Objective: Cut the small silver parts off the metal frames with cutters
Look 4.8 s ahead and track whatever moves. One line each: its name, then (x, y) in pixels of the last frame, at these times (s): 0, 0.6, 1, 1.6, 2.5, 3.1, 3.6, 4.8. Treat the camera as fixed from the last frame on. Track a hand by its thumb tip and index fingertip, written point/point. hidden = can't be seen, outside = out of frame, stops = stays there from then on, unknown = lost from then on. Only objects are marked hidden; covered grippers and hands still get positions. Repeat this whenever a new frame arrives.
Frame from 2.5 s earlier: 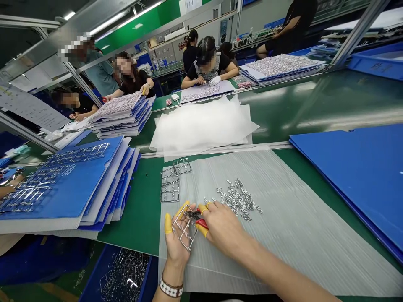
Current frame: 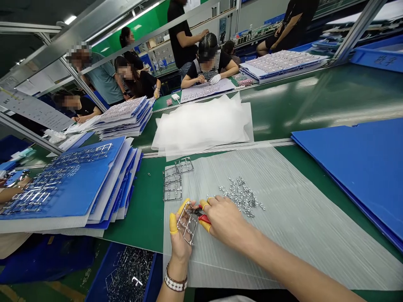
red-handled cutters: (201, 215) (195, 225) (196, 225) (199, 226) (197, 226) (202, 214) (204, 210) (196, 224)
silver metal frame: (188, 223) (186, 221) (187, 221) (182, 214) stops
left hand: (172, 210)/(189, 202) (167, 211)/(187, 202) (168, 212)/(187, 202) (161, 205)/(182, 195) (162, 207)/(182, 197) (162, 206)/(184, 196) (162, 212)/(180, 197) (166, 201)/(182, 193)
right hand: (201, 218)/(206, 212) (196, 228)/(199, 219) (198, 228)/(199, 219) (201, 228)/(204, 221) (202, 227)/(203, 223) (202, 217)/(207, 210) (203, 214)/(207, 212) (200, 229)/(193, 219)

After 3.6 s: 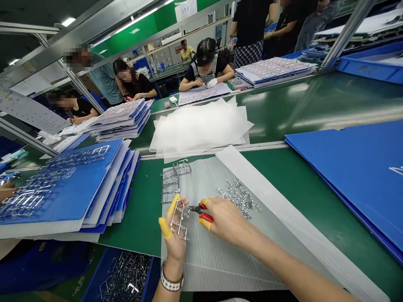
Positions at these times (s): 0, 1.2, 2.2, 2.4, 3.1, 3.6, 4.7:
red-handled cutters: (201, 211) (193, 226) (191, 220) (191, 220) (194, 210) (197, 211) (191, 226)
left hand: (160, 214)/(178, 198) (164, 202)/(180, 195) (165, 208)/(180, 198) (165, 208)/(180, 198) (164, 208)/(183, 199) (160, 208)/(180, 198) (153, 210)/(173, 198)
right hand: (201, 215)/(205, 213) (198, 230)/(191, 220) (191, 223)/(194, 216) (192, 223)/(196, 218) (193, 212)/(199, 209) (196, 215)/(202, 210) (191, 228)/(196, 219)

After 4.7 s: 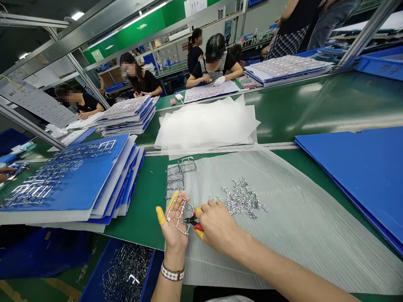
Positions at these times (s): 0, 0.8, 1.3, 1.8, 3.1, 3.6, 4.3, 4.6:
red-handled cutters: (196, 222) (209, 216) (193, 220) (196, 222) (214, 211) (220, 210) (211, 205) (207, 226)
silver metal frame: (180, 213) (159, 220) outside hidden hidden hidden hidden hidden
left hand: (159, 205)/(179, 194) (135, 216)/(156, 199) outside/(84, 285) (83, 278)/(86, 277) (203, 217)/(203, 215) (205, 213)/(202, 211) (205, 217)/(203, 214) (184, 217)/(181, 214)
right hand: (197, 225)/(201, 216) (211, 220)/(211, 214) (199, 221)/(195, 218) (201, 219)/(192, 218) (203, 216)/(201, 207) (221, 216)/(224, 217) (205, 210)/(209, 213) (217, 228)/(207, 223)

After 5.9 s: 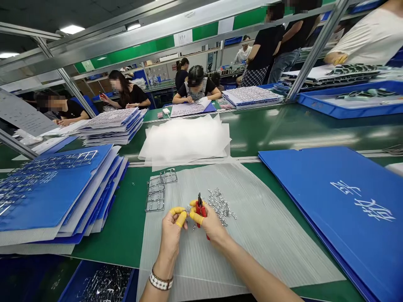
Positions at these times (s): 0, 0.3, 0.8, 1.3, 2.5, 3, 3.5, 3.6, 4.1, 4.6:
red-handled cutters: (200, 209) (199, 213) (202, 220) (201, 223) (203, 223) (203, 226) (205, 215) (202, 216) (198, 215) (198, 212)
small silver part: (188, 211) (187, 213) (184, 218) (185, 222) (188, 223) (188, 225) (185, 215) stops
left hand: (186, 212)/(185, 210) (187, 214)/(184, 212) (183, 219)/(178, 216) (184, 224)/(180, 220) (185, 224)/(183, 221) (185, 226)/(184, 223) (186, 217)/(180, 214) (187, 217)/(180, 213) (186, 218)/(181, 213) (186, 218)/(185, 219)
right hand: (189, 212)/(192, 205) (187, 216)/(189, 206) (205, 223)/(204, 220) (206, 225)/(204, 223) (208, 226)/(208, 226) (208, 226)/(208, 228) (200, 222)/(199, 217) (196, 223)/(195, 217) (191, 219)/(191, 213) (190, 217)/(191, 210)

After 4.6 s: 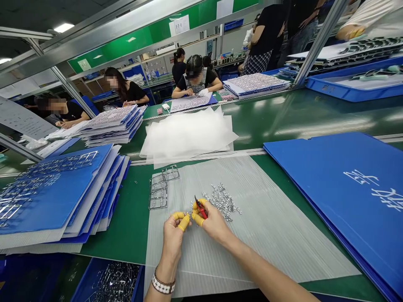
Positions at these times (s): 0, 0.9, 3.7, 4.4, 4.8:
left hand: (189, 215)/(188, 216) (171, 217)/(170, 212) (174, 222)/(170, 213) (183, 216)/(179, 214) (182, 214)/(179, 212)
right hand: (193, 214)/(193, 207) (202, 215)/(198, 209) (187, 215)/(188, 208) (184, 214)/(185, 206) (182, 213)/(184, 204)

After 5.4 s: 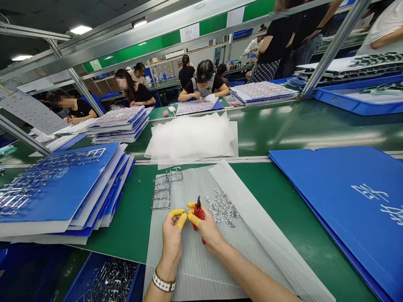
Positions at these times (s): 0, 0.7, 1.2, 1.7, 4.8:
red-handled cutters: (199, 212) (207, 216) (207, 225) (207, 226) hidden
small silver part: (187, 211) (193, 215) (194, 222) (195, 225) hidden
left hand: (186, 213)/(182, 211) (193, 216)/(190, 215) (195, 224)/(193, 222) (195, 227)/(193, 225) (117, 204)/(117, 194)
right hand: (188, 212)/(189, 205) (212, 220)/(207, 216) (215, 227)/(209, 223) (218, 227)/(212, 226) unknown

